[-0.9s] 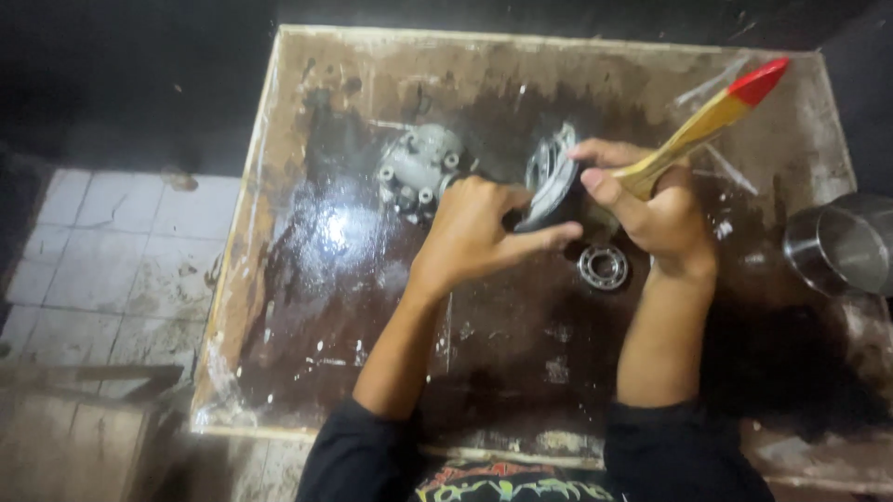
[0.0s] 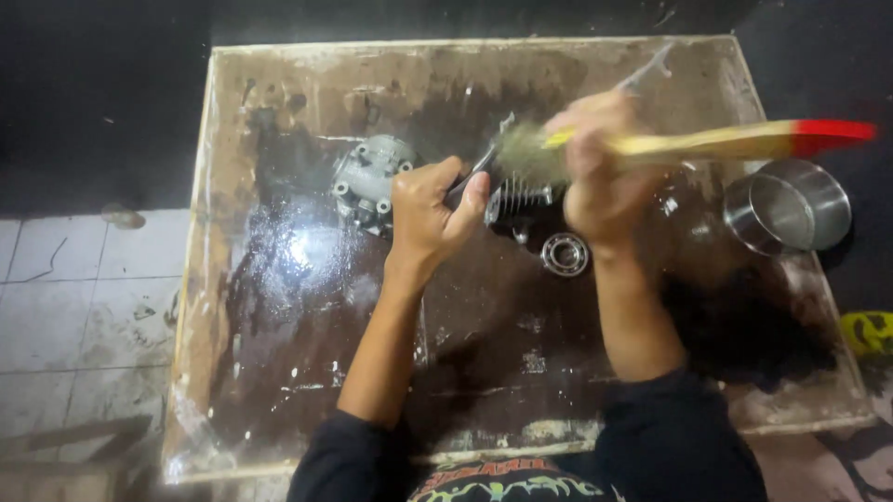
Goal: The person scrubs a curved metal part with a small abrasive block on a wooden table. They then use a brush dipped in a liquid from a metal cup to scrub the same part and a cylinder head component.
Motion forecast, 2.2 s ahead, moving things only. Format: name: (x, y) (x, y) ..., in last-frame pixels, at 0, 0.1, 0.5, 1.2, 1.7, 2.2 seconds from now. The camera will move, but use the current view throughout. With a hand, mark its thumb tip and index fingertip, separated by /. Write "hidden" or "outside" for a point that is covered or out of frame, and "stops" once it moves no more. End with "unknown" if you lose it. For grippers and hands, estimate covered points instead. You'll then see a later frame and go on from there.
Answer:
curved metal brake shoe: (479, 165) (473, 180) (429, 133) (393, 135) (415, 149) (488, 166)
yellow paintbrush with red tip: (684, 145) (660, 132) (848, 60) (833, 170) (868, 181) (618, 133)
left hand: (484, 177)/(458, 193) (482, 178)/(455, 199) (424, 143)/(426, 171) (347, 119)/(412, 134) (383, 116)/(420, 129) (458, 149)/(485, 140)
right hand: (591, 113)/(571, 117) (575, 132)/(555, 139) (817, 58)/(817, 64) (774, 195)/(789, 185) (839, 180)/(834, 180) (552, 125)/(537, 126)

